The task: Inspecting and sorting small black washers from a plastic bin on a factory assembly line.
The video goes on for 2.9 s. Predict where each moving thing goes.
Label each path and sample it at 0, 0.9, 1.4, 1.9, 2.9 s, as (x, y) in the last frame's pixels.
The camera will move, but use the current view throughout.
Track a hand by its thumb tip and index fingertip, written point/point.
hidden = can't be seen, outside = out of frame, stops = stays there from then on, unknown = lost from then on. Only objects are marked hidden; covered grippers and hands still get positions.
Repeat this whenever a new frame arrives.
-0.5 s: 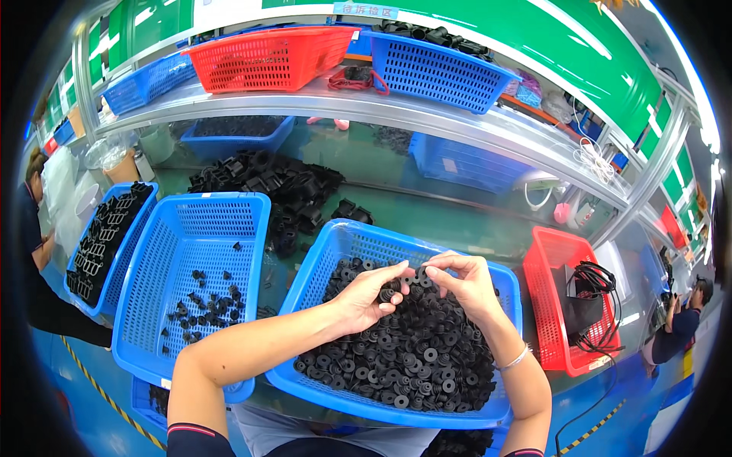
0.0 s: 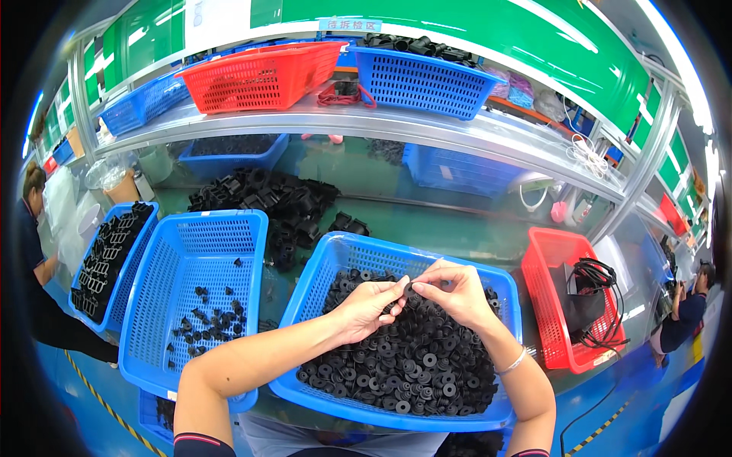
left hand: (407, 279)/(407, 298) (405, 280)/(404, 298) (407, 286)/(402, 304) (408, 286)/(403, 300) (233, 304)/(229, 279)
right hand: (417, 289)/(415, 284) (420, 290)/(417, 285) (422, 298)/(421, 293) (430, 283)/(432, 282) (395, 357)/(384, 301)

